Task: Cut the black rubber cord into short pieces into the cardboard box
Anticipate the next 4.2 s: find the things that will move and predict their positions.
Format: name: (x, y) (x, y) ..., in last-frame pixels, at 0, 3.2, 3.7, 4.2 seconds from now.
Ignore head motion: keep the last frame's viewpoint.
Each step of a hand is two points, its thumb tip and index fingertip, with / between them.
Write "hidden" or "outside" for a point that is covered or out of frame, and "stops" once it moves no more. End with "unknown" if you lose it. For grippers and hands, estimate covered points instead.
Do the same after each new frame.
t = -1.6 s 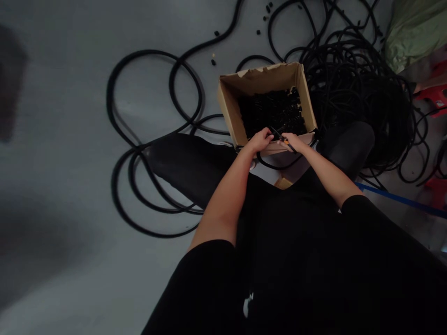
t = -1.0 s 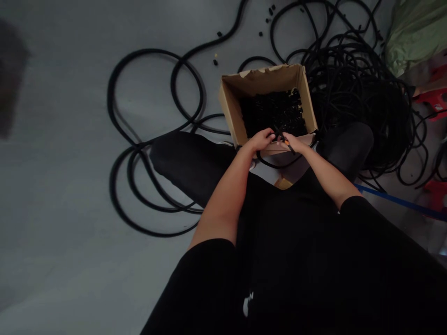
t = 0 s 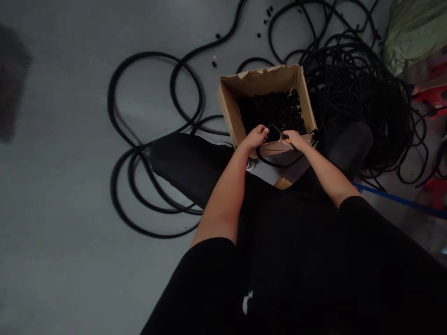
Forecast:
scissors with black and orange handles: (282, 135) (308, 144) (311, 133) (304, 135)
long black rubber cord: (268, 136) hidden hidden (212, 62)
right hand: (278, 140)/(282, 141) (313, 150)/(306, 144) (303, 139)/(304, 132) (296, 140)/(298, 134)

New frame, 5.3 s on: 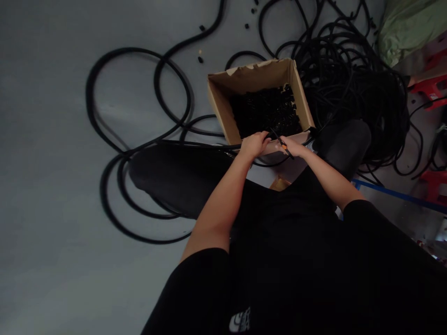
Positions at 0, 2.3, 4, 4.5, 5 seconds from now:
long black rubber cord: (265, 139) (255, 140) (259, 135) (253, 129) (260, 136)
left hand: (269, 139)/(269, 136) (251, 141)/(254, 142) (255, 137)/(257, 138) (248, 133)/(248, 134) (256, 138)/(258, 140)

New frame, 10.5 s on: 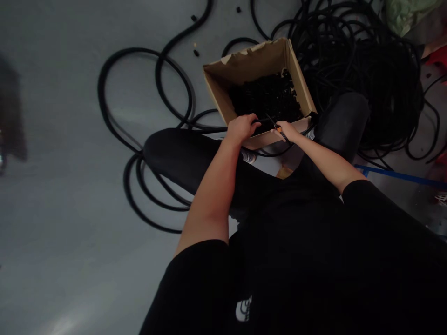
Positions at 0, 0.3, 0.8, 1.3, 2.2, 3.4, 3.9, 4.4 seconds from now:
right hand: (272, 130)/(277, 130) (268, 134)/(275, 131) (264, 132)/(276, 130) (267, 138)/(268, 134) (263, 135)/(271, 135) (267, 140)/(270, 135) (265, 133)/(270, 131) (266, 132)/(273, 131)

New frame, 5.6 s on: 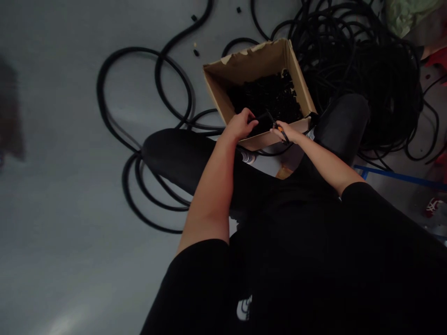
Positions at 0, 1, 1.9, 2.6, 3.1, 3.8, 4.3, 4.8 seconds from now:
long black rubber cord: (258, 118) (260, 117) (261, 120) (264, 129) (262, 124) (261, 124) (263, 126) (261, 123)
left hand: (258, 123)/(257, 115) (261, 121)/(260, 112) (264, 126)/(263, 114) (263, 134)/(263, 131) (261, 130)/(262, 127) (259, 126)/(262, 127) (261, 130)/(263, 130) (261, 128)/(261, 124)

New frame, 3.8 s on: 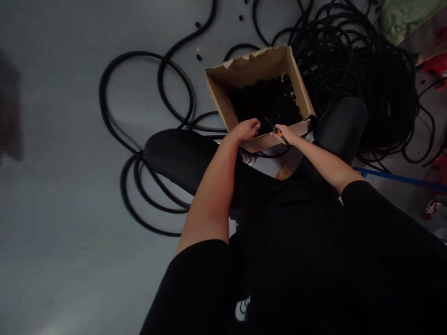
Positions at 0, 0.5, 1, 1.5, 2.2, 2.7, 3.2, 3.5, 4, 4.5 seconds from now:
left hand: (259, 128)/(262, 129) (262, 132)/(263, 132) (262, 130)/(261, 126) (263, 127)/(262, 122) (261, 126)/(258, 118) (266, 130)/(263, 124) (264, 129)/(263, 123) (262, 125)/(260, 121) (263, 126)/(261, 130) (264, 132)/(262, 131)
right hand: (270, 137)/(276, 133) (269, 136)/(275, 133) (269, 140)/(272, 135) (263, 131)/(269, 130) (262, 136)/(270, 132) (262, 138)/(270, 134) (262, 138)/(269, 133) (267, 136)/(272, 131) stops

